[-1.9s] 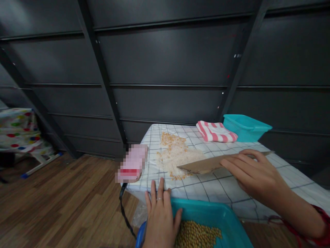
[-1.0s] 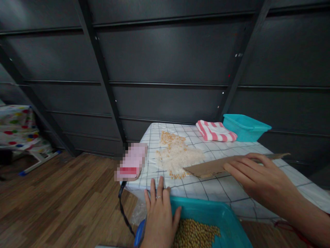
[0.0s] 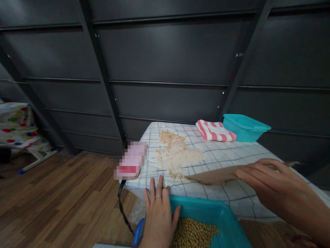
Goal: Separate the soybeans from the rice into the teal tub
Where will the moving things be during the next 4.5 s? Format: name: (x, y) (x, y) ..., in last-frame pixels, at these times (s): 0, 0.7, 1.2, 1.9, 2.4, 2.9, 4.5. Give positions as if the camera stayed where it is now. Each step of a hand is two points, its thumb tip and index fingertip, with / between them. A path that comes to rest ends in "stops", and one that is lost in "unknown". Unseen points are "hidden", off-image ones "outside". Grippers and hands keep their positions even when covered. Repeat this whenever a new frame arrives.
brown cardboard strip: (236, 173) (239, 174) (238, 174) (240, 174) (237, 169) (236, 172) (249, 188)
right hand: (259, 175)/(236, 177) (265, 178)/(241, 177) (259, 177)/(236, 179) (259, 178)/(236, 178) (252, 173)/(233, 173) (254, 176)/(233, 176) (267, 195)/(242, 192)

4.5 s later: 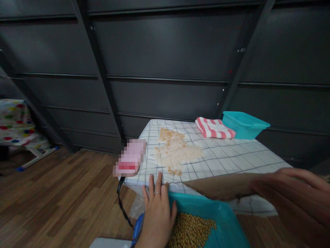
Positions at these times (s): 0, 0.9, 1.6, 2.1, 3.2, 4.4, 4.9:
brown cardboard strip: (249, 185) (231, 168) (230, 170) (229, 172) (230, 174) (228, 165) (218, 171)
right hand: (267, 192)/(241, 189) (242, 171)/(225, 174) (242, 172)/(225, 176) (243, 173)/(225, 177) (241, 177)/(230, 185) (238, 167)/(221, 167) (225, 175)/(215, 180)

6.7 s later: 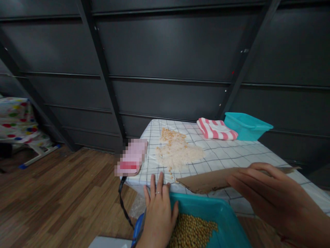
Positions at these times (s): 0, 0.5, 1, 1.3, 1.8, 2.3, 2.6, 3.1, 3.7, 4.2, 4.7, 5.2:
brown cardboard strip: (232, 178) (234, 182) (233, 183) (232, 183) (231, 183) (233, 183) (233, 186) (232, 185) (240, 185) (236, 172) (229, 171) (221, 166)

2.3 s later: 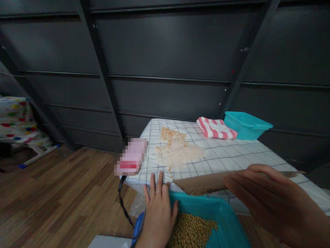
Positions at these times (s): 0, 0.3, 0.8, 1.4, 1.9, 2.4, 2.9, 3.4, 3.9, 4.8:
brown cardboard strip: (232, 183) (232, 185) (231, 184) (238, 184) (234, 171) (228, 171) (220, 165) (206, 170) (208, 173) (205, 170)
right hand: (252, 191)/(224, 189) (250, 195)/(223, 190) (250, 194)/(224, 192) (253, 190)/(233, 190) (244, 173)/(228, 178) (237, 173)/(223, 178) (226, 165)/(213, 166) (208, 173)/(202, 176) (215, 174)/(208, 181) (208, 173)/(202, 177)

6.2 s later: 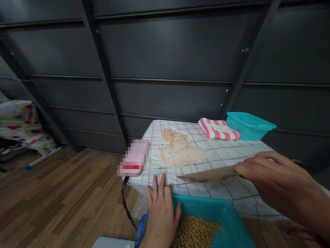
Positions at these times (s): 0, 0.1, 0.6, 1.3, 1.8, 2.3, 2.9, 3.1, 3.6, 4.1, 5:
brown cardboard strip: (234, 172) (225, 172) (219, 164) (233, 127) (224, 127) (219, 126) (187, 124) (188, 126) (196, 123) (193, 133) (208, 136)
left hand: (172, 201)/(172, 189) (173, 201)/(173, 189) (173, 201)/(172, 189) (177, 204)/(177, 190) (190, 206)/(186, 191) (191, 205)/(186, 191) (184, 204)/(182, 189) (182, 205)/(180, 189) (182, 205)/(179, 189) (181, 204)/(179, 189) (179, 202)/(178, 190)
right hand: (250, 172)/(231, 175) (236, 170)/(222, 174) (222, 164)/(211, 164) (243, 117)/(226, 115) (229, 122)/(215, 116) (229, 124)/(217, 123) (188, 122)/(186, 121) (192, 122)/(188, 123) (209, 115)/(198, 117) (207, 120)/(196, 125) (225, 131)/(213, 132)

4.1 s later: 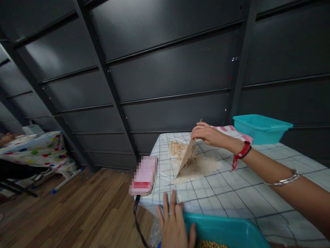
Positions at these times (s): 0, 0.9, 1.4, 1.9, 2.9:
brown cardboard strip: (189, 149) (202, 151) (208, 155) (213, 163) (227, 180)
right hand: (199, 136)/(190, 141) (216, 145)/(206, 147) (223, 154)/(205, 152) (228, 161)/(211, 159) (247, 180)/(230, 179)

